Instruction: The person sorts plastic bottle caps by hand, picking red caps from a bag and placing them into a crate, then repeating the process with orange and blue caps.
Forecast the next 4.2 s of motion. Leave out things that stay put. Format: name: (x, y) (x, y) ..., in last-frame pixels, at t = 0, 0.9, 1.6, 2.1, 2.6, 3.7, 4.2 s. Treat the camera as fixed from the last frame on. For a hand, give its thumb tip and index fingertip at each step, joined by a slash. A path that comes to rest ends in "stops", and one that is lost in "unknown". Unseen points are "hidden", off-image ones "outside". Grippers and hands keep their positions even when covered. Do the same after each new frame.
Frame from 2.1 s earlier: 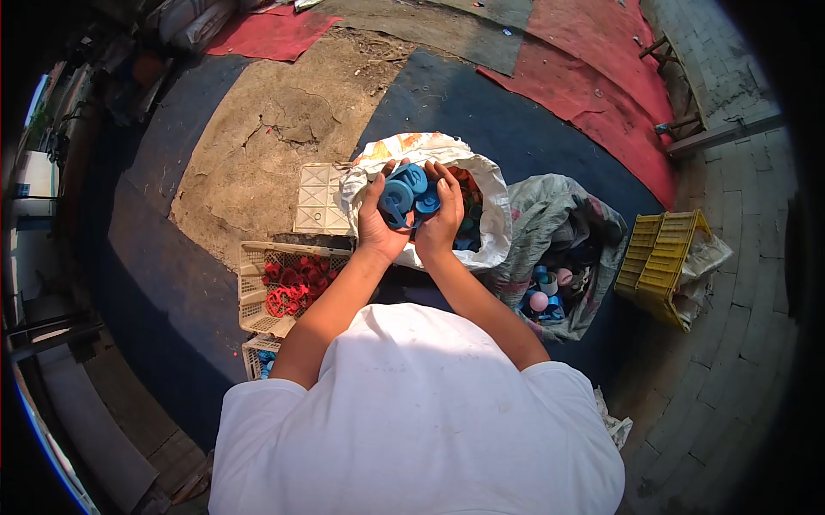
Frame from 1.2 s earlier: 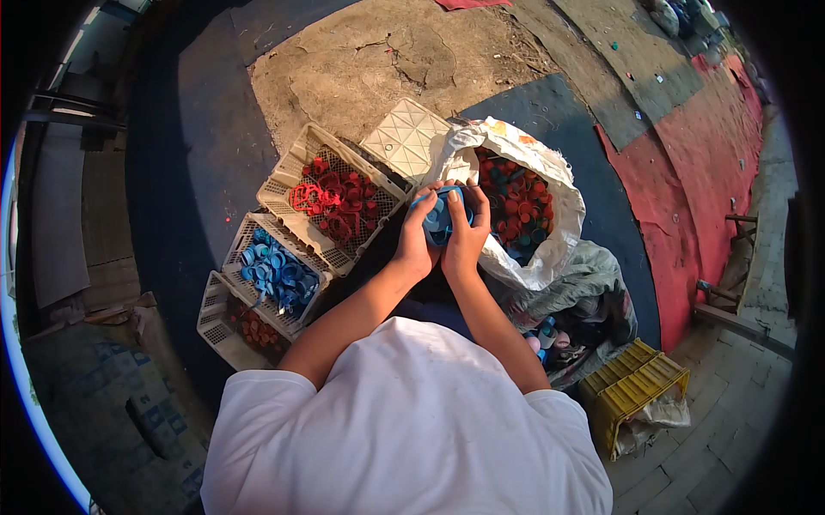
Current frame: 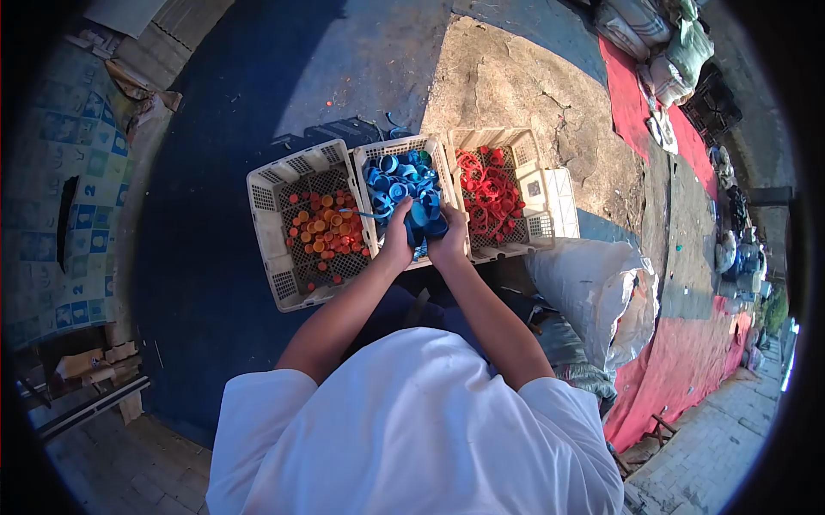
handful of blue bottle caps: (425, 221) (418, 199) (409, 190) (409, 190) (409, 190) hidden hidden
left hand: (407, 198)/(421, 200) (395, 168)/(401, 176) (389, 170)/(389, 184) (401, 207)/(409, 209) (443, 242)/(450, 245) (629, 288)/(626, 297) (645, 275)/(641, 285)
right hand: (448, 204)/(436, 199) (446, 175)/(433, 173) (456, 178)/(444, 178) (473, 209)/(463, 205) (542, 250)/(539, 243) (617, 353)/(617, 349) (622, 320)/(617, 321)

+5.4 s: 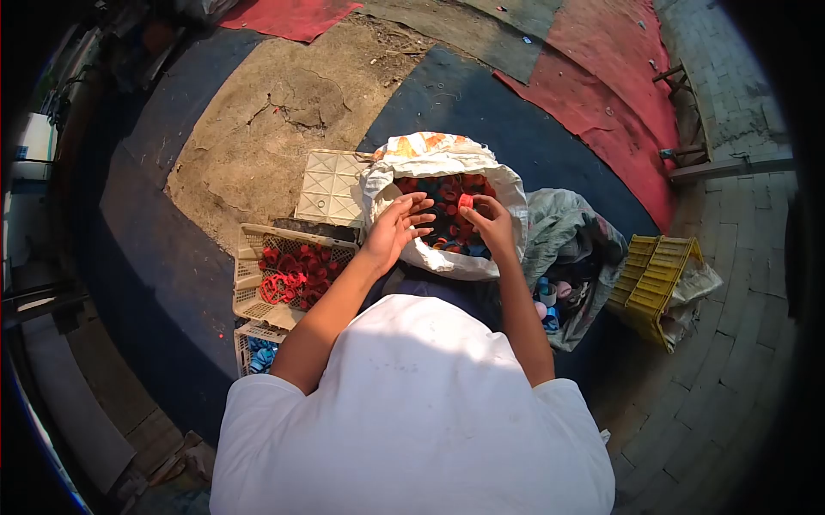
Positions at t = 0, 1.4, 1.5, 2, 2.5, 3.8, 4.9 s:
handful of red bottle caps: (465, 202) (424, 220) (416, 218) (401, 210) (400, 214) (394, 206) (412, 219)
left hand: (406, 200)/(423, 196) (405, 199)/(431, 199) (395, 199)/(421, 195) (377, 193)/(403, 186) (378, 196)/(402, 188) (375, 191)/(397, 184) (401, 198)/(421, 188)
right hand: (462, 211)/(470, 202) (461, 240)/(459, 220) (487, 223)/(489, 210) (465, 224)/(462, 214) (456, 225)/(460, 209) (453, 222)/(459, 205) (460, 209)/(461, 203)

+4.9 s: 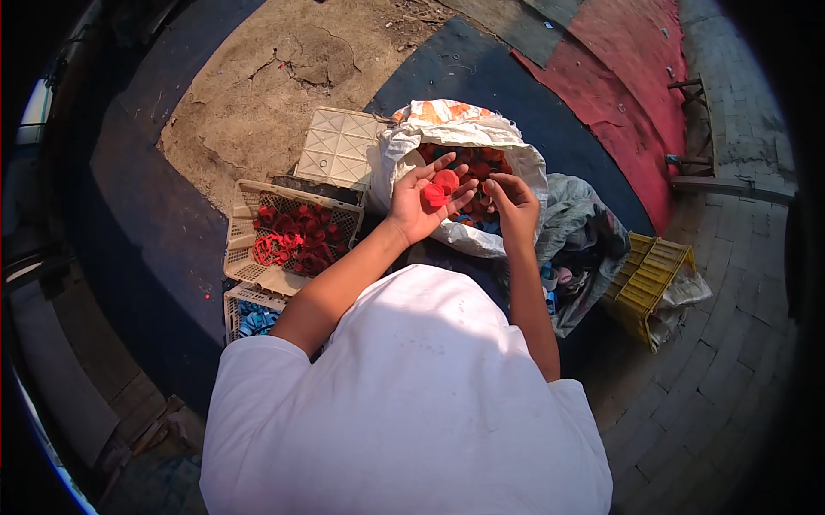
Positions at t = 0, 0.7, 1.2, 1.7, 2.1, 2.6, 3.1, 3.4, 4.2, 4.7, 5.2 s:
handful of red bottle caps: (440, 188) (423, 192) (418, 192) (420, 185) (424, 182) (426, 188) (418, 195) (416, 194) (414, 196) (421, 184) (418, 185)
left hand: (431, 165)/(453, 157) (413, 166)/(433, 155) (405, 167)/(425, 156) (405, 161)/(427, 150) (412, 158)/(432, 147) (413, 164)/(432, 152) (403, 170)/(423, 159) (399, 170)/(420, 158) (396, 170)/(419, 160) (403, 159)/(425, 148) (406, 162)/(433, 154)
right hand: (490, 184)/(490, 178) (484, 202)/(485, 191) (475, 204)/(476, 200) (476, 207)/(479, 201) (474, 194)/(493, 177) (494, 178)/(501, 165) (477, 169)/(483, 167) (478, 169)/(482, 169) (475, 161)/(481, 161) (484, 177)/(481, 178) (426, 213)/(424, 198)

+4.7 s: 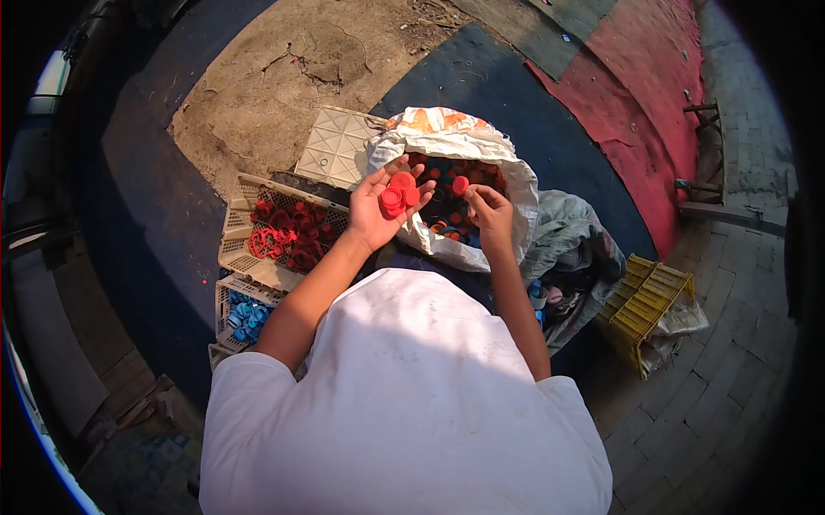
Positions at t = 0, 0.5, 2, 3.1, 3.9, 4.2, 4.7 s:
handful of red bottle caps: (398, 194) (395, 196) (360, 229) (393, 206) (407, 173) (391, 200) (314, 286)
left hand: (382, 168)/(406, 159) (385, 172)/(412, 165) (339, 207)/(356, 192) (373, 178)/(394, 166) (363, 137)/(397, 108) (344, 176)/(352, 134) (272, 286)/(283, 239)
right hand: (467, 191)/(464, 191) (399, 225)/(396, 210) (410, 172)/(421, 139) (407, 240)/(412, 199) (476, 162)/(441, 114) (452, 180)/(416, 140) (341, 257)/(308, 228)

